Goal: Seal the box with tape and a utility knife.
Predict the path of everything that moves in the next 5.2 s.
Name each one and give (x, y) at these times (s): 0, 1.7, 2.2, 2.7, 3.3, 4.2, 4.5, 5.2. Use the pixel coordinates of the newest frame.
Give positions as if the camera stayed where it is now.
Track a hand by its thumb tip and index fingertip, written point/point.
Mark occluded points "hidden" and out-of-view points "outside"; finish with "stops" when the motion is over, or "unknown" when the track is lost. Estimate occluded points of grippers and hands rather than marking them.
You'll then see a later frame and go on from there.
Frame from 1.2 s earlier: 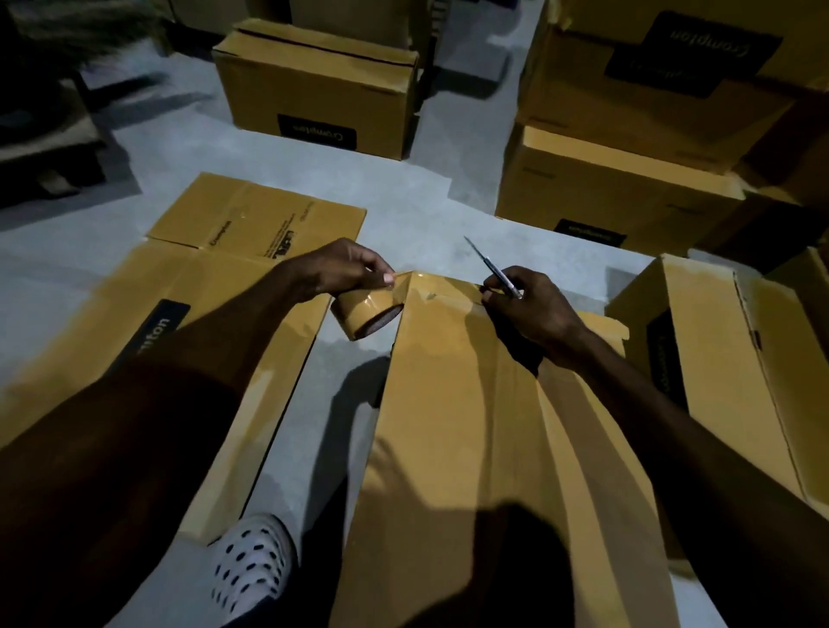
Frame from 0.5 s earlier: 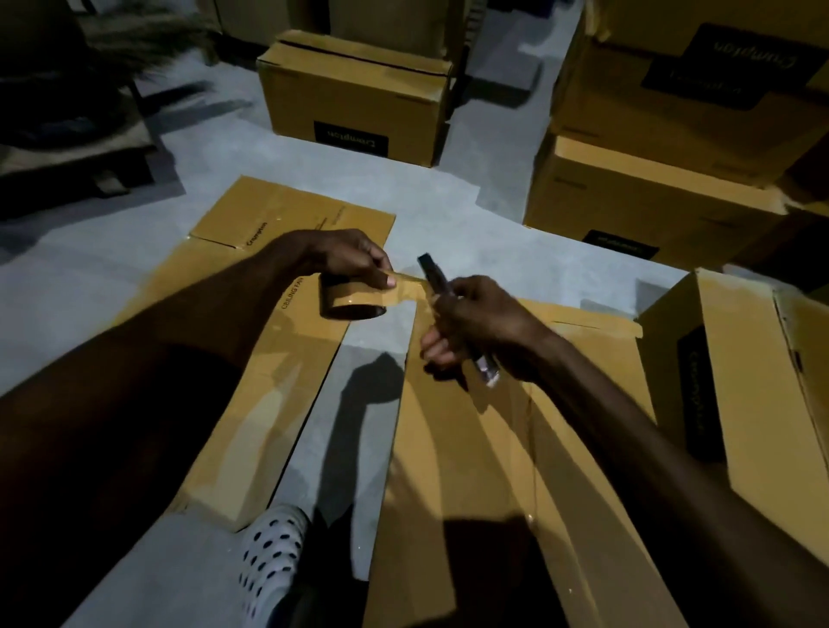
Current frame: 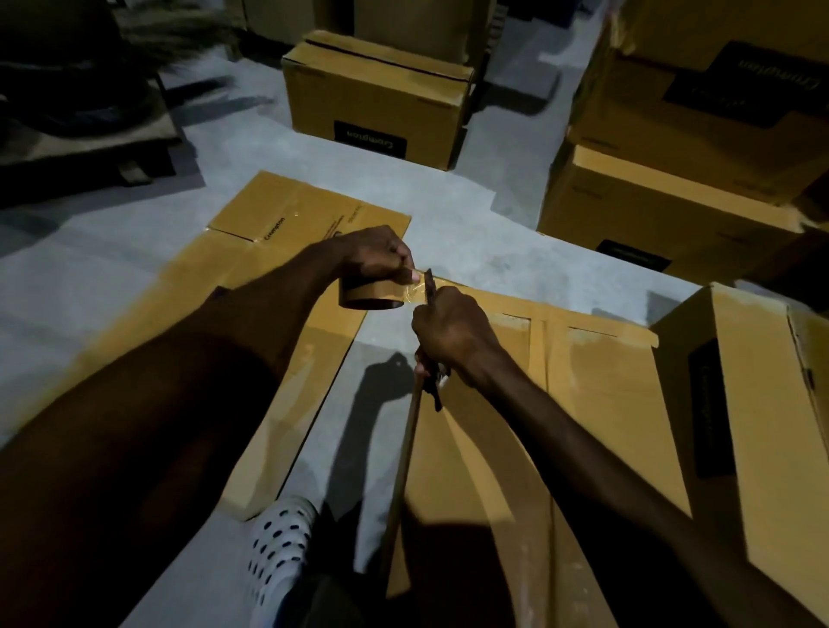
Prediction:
brown cardboard box: (538, 460) (538, 460) (538, 460) (538, 460) (538, 460) (534, 491) (531, 478) outside

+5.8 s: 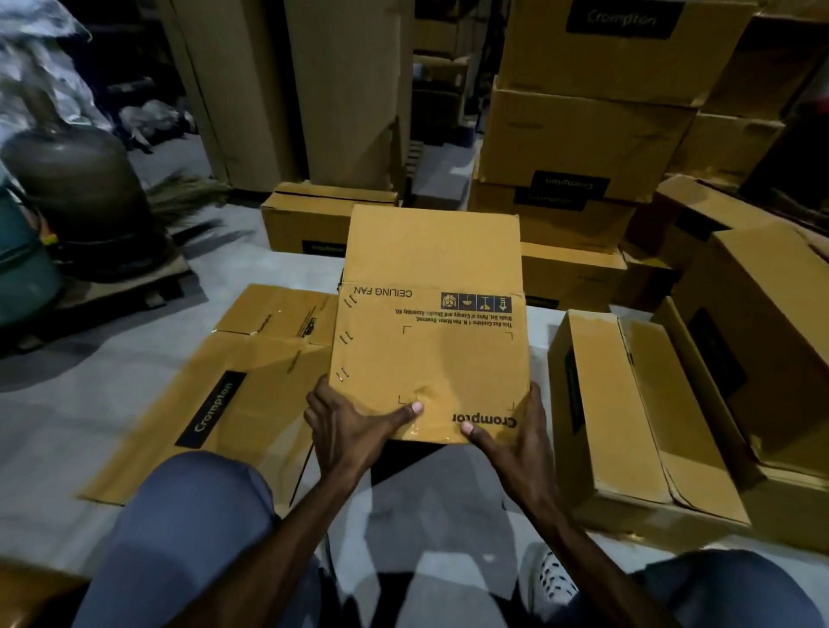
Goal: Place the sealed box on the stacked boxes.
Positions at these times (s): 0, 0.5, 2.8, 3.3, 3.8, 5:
brown cardboard box: (431, 330) (431, 394) (440, 442) (438, 449) (437, 411) (441, 466)
left hand: (421, 405)/(327, 373) (388, 468)/(364, 449) (338, 476)/(346, 431) (382, 398)/(373, 360) (393, 369)/(393, 317) (384, 404)/(374, 372)
right hand: (465, 424)/(523, 374) (469, 469)/(507, 436) unknown

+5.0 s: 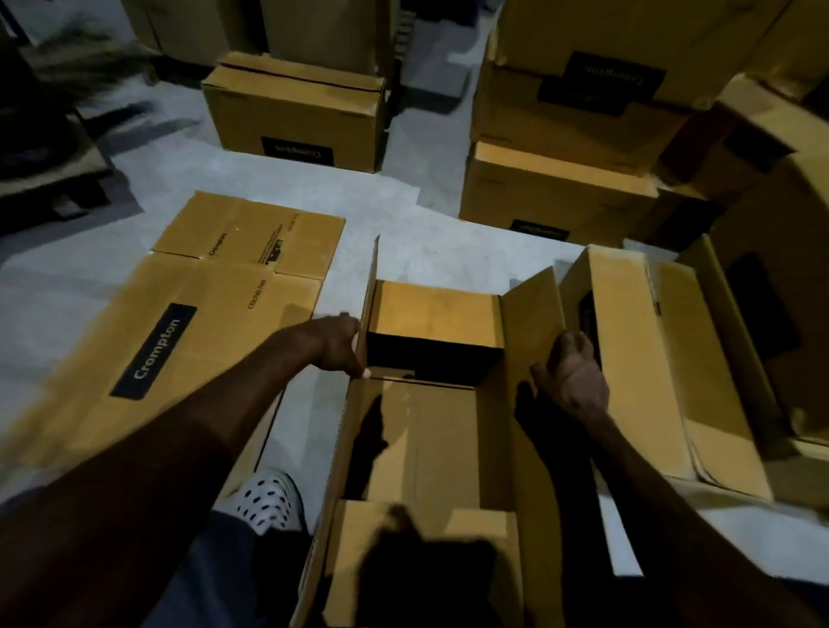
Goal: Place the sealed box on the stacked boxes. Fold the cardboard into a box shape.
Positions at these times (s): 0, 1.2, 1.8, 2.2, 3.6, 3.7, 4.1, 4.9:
brown cardboard box: (440, 447) (449, 408) (704, 320) (728, 356) hidden hidden hidden hidden
brown cardboard box with torn patch: (188, 330) (188, 330) (188, 330) (188, 330) (188, 330) (188, 330) (193, 335) (215, 310)
left hand: (370, 372)/(355, 325) (427, 402)/(374, 380) (719, 311)/(623, 279) (759, 348)/(662, 299) (238, 400)/(228, 398) (263, 405)/(233, 409) (257, 417)/(239, 420) (165, 317)/(168, 339)
right hand: (530, 364)/(559, 342) (474, 417)/(523, 384) (770, 302)/(814, 282) (784, 345)/(797, 335) (268, 398)/(286, 378) (266, 405)/(283, 384) (273, 418)/(289, 409) (249, 384)/(270, 412)

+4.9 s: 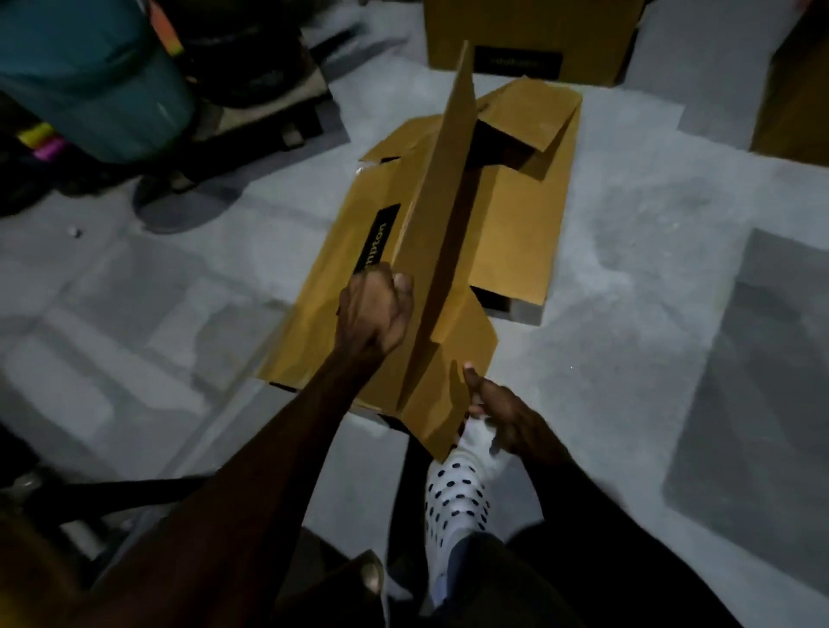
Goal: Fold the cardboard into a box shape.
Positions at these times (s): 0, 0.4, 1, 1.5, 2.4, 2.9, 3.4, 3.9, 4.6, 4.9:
brown cardboard box with torn patch: (427, 259) (431, 170) outside outside outside outside outside outside outside outside
left hand: (396, 267)/(397, 295) (425, 120)/(434, 173) (730, 118)/(696, 222) (776, 348)/(747, 440) (824, 278)/outside outside/(814, 296) outside outside outside outside
right hand: (459, 356)/(470, 390) (556, 364)/(536, 387) unknown

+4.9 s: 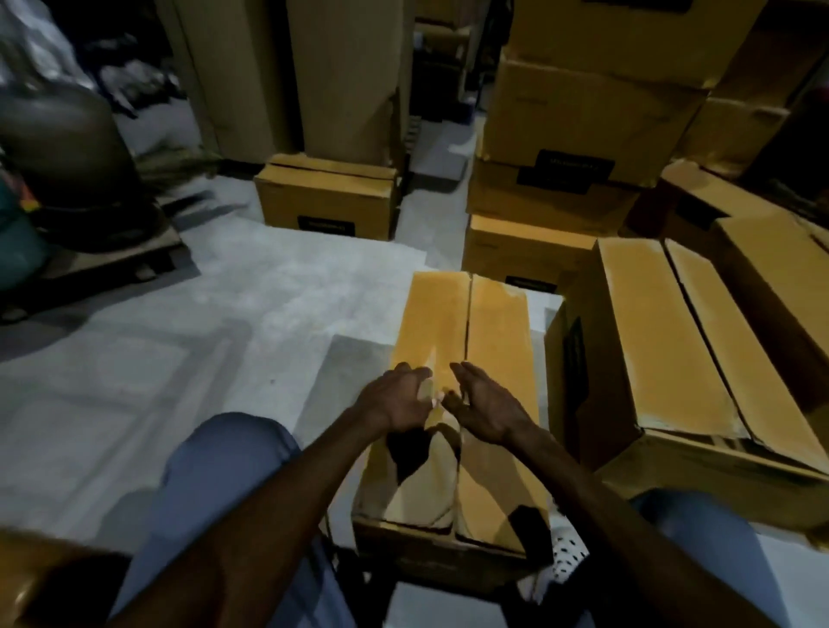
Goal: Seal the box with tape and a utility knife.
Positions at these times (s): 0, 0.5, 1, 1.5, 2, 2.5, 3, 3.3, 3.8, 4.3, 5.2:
roll of brown packing tape: hidden hidden outside outside outside (299, 305) (463, 307) (459, 297) (476, 305) (472, 310) (472, 318)
utility knife: hidden outside outside outside outside (344, 242) (499, 263) (511, 233) (498, 239) (484, 252) (471, 276)
left hand: (436, 400)/(427, 368) outside/(45, 387) outside outside outside (305, 301)/(298, 303) (480, 306)/(479, 316) (476, 275)/(466, 300) (490, 285)/(490, 300) (484, 294)/(486, 305) (485, 301)/(486, 314)
right hand: (441, 393)/(454, 358) (1, 411)/(38, 349) outside outside outside/(12, 364) (322, 278)/(335, 280) (481, 287)/(490, 291) (489, 255)/(494, 256) (487, 261)/(494, 261) (475, 273)/(481, 272) (465, 288)/(472, 288)

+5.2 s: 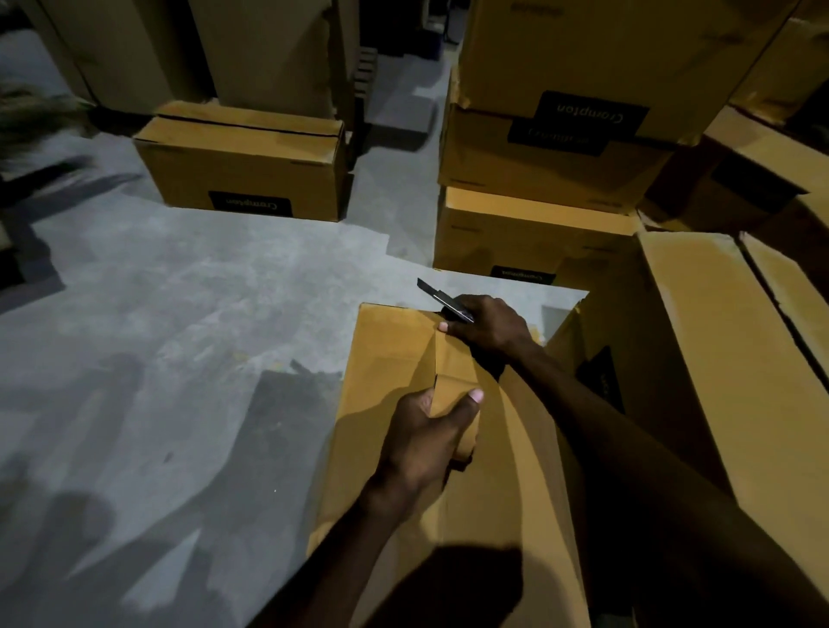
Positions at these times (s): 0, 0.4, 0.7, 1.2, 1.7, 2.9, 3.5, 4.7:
roll of brown packing tape: (456, 421) (453, 498) (455, 503) (455, 552) (450, 572) outside outside outside
utility knife: (448, 303) (453, 303) (439, 361) (450, 389) (448, 394) (456, 462) (447, 541) outside
brown cardboard box with torn patch: (447, 473) (447, 473) (447, 473) (447, 473) (447, 473) (447, 473) (447, 473) (436, 563)
left hand: (479, 388)/(480, 407) (482, 460)/(472, 479) (494, 465)/(484, 487) (491, 526)/(491, 546) (489, 557)/(489, 578) outside outside outside
right hand: (439, 323)/(449, 317) (441, 324)/(461, 313) (436, 391)/(466, 369) (438, 417)/(470, 394) (436, 420)/(472, 400) (441, 498)/(477, 469) (419, 601)/(478, 558) outside

